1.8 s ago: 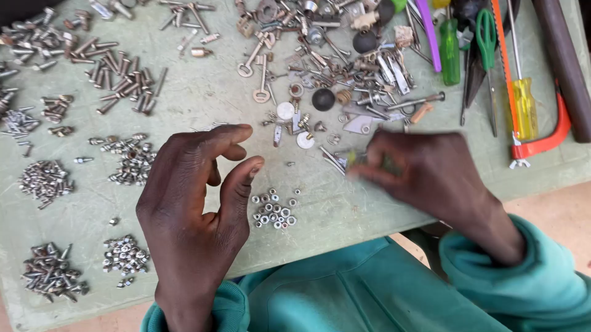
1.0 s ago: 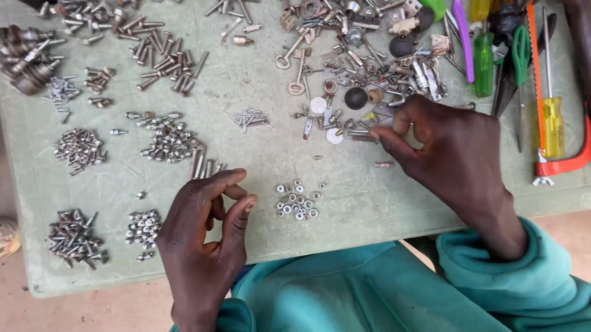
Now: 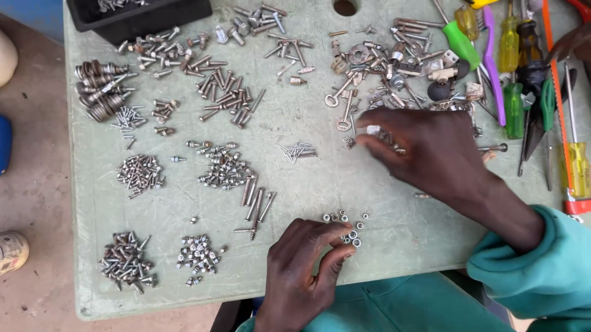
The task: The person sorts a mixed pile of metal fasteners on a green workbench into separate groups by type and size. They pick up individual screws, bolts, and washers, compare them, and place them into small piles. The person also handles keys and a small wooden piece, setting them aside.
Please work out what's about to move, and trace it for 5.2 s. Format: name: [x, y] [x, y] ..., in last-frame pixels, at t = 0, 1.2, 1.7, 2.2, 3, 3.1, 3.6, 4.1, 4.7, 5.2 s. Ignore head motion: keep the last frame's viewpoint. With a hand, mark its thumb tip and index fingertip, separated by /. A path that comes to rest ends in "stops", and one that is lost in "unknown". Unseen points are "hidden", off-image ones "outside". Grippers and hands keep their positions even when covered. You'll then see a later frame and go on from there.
left hand: [350, 243]/[351, 233] [348, 255]/[346, 244] [351, 253]/[351, 248] [350, 249]/[350, 249] [345, 253]/[348, 259] [347, 257]/[351, 258] [343, 260]/[345, 257] [345, 264]/[347, 259] [336, 270]/[345, 271] [343, 260]/[346, 257]
right hand: [361, 139]/[359, 123] [325, 71]/[343, 39] [334, 106]/[333, 90] [348, 50]/[359, 22] [370, 95]/[368, 80] [358, 84]/[356, 64] outside outside [376, 61]/[383, 67] [457, 57]/[448, 64]

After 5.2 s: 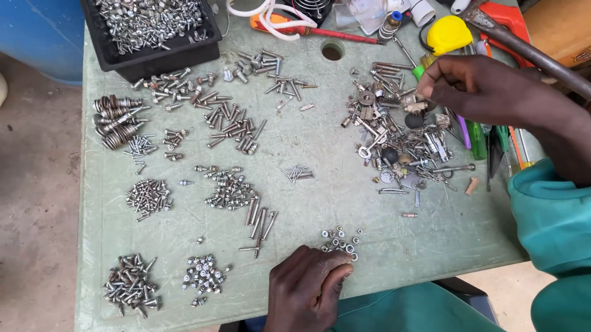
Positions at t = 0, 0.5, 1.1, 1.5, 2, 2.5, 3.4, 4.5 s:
bunch of long screws: [260, 221] [260, 221] [260, 221] [260, 221] [260, 221] [260, 221] [270, 223] [287, 228]
left hand: [347, 263]/[349, 260] [351, 261]/[353, 261] [348, 261]/[351, 262] [349, 271]/[349, 269] [348, 270]/[349, 268] [350, 269]/[348, 266] [335, 295]/[340, 288] [280, 252]/[281, 240]
right hand: [426, 92]/[420, 98] [414, 99]/[393, 87] [284, 148]/[271, 144] [294, 159]/[295, 155] [303, 183]/[289, 168] [268, 206]/[253, 207] [292, 225]/[258, 213] [297, 223]/[289, 227]

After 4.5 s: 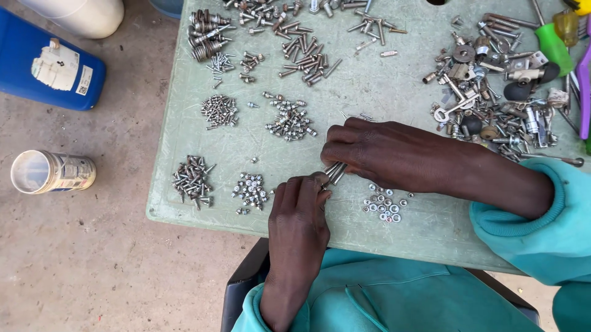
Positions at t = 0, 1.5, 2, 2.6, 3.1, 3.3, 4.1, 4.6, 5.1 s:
silver hex nut: hidden hidden hidden hidden hidden hidden hidden [402, 199] [415, 202]
bunch of long screws: [334, 172] [341, 173] [343, 169] [361, 163] stops
thin silver screw: hidden hidden hidden hidden [294, 175] [295, 189] [360, 178] [360, 176] [365, 180]
left hand: [322, 191]/[326, 182] [338, 186]/[329, 170] [339, 181]/[332, 167] [342, 177]/[347, 156] [272, 173]/[276, 160] [262, 175]/[268, 162] [359, 180]/[355, 178] [353, 186]/[354, 174] [379, 186]/[384, 179]
right hand: [345, 169]/[337, 171] [312, 121]/[312, 119] [433, 143]/[424, 130] [488, 144]/[486, 134] [465, 171]/[457, 156] [446, 175]/[438, 164] [469, 165]/[469, 161] [402, 209]/[403, 192] [412, 205]/[423, 200]

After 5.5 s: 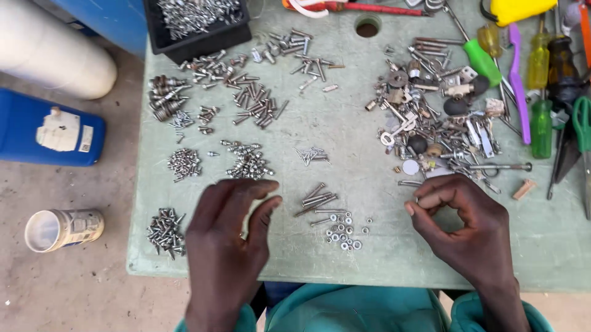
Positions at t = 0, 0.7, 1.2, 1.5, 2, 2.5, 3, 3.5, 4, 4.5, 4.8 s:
silver hex nut: [416, 199] hidden hidden hidden [460, 192] [475, 202] [429, 204] [422, 212] [429, 218] [425, 198] [402, 216]
steel bolt: hidden hidden hidden hidden hidden hidden [419, 201] [421, 211] [372, 218] [344, 236] [358, 226]
left hand: [272, 195]/[275, 184] [298, 68]/[314, 62] [310, 76]/[320, 69] [317, 78]/[316, 70] [312, 87]/[334, 69] [303, 95]/[326, 88] [409, 205]/[410, 201] [410, 214]/[417, 203] [364, 221]/[369, 223] [340, 236]/[350, 226] [321, 233]/[334, 227]
right hand: [411, 202]/[420, 206] [427, 201]/[436, 190] [432, 195]/[443, 186] [431, 194]/[446, 184] [462, 201]/[457, 183] [482, 215]/[469, 198] [423, 207]/[432, 197] [423, 222]/[421, 203] [424, 230]/[426, 209] [417, 207]/[417, 188] [400, 224]/[395, 204]

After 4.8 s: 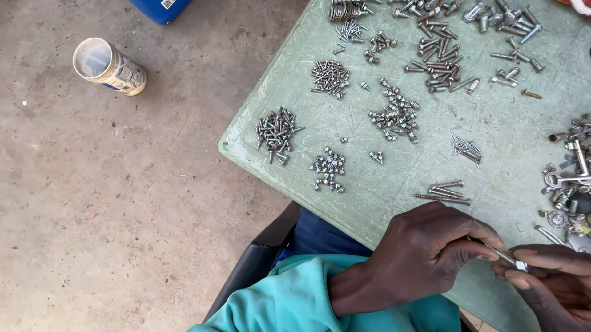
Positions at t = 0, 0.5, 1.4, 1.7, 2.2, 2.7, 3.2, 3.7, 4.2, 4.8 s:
bunch of short silver screws: [329, 169] [329, 169] [329, 169] [329, 169] [329, 169] [329, 169] [329, 169] [329, 169] [329, 169] [334, 181]
silver hex nut: [521, 267] [505, 266] hidden hidden hidden hidden hidden hidden hidden hidden
steel bolt: [503, 255] [519, 265] [529, 195] [514, 191] stops
left hand: [490, 245]/[497, 246] [494, 256]/[496, 267] [485, 261]/[478, 259] [362, 269]/[365, 272] [240, 211]/[263, 198] [258, 203]/[278, 191] [261, 203]/[281, 192] [243, 216]/[254, 210] [335, 217]/[319, 186] [329, 201]/[315, 157]
right hand: [513, 273]/[517, 251] [497, 275]/[498, 255] [523, 209]/[527, 200] [512, 199]/[534, 174] [394, 178]/[381, 154] [357, 188]/[355, 169] [352, 191]/[350, 176] [353, 197]/[350, 187] [411, 136]/[410, 120] [343, 211]/[317, 157]

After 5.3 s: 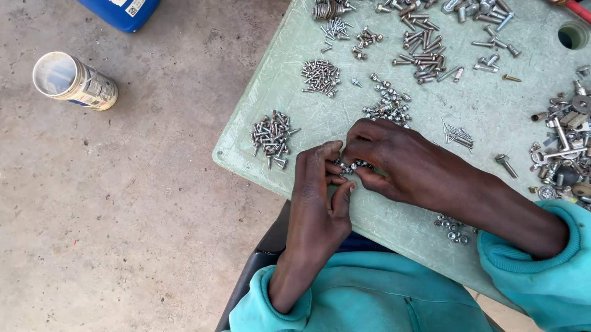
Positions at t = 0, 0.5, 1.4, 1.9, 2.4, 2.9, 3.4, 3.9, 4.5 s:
bunch of short silver screws: [351, 167] [372, 156] [276, 213] [300, 190] [322, 180] [310, 190] [296, 199] [318, 182] [309, 183]
left hand: [346, 182]/[341, 145] [303, 182]/[320, 163] [247, 178]/[271, 200] [272, 170]/[301, 168] [297, 156]/[325, 147] [263, 159]/[284, 194] [278, 157]/[299, 191] [296, 158]/[321, 152] [284, 153]/[307, 155]
right hand: [356, 175]/[346, 172] [369, 167]/[353, 161] [321, 175]/[312, 146] [365, 172]/[356, 167] [355, 168]/[339, 144] [337, 165]/[331, 145] [352, 177]/[351, 186] [386, 163]/[373, 156] [361, 189]/[367, 189]

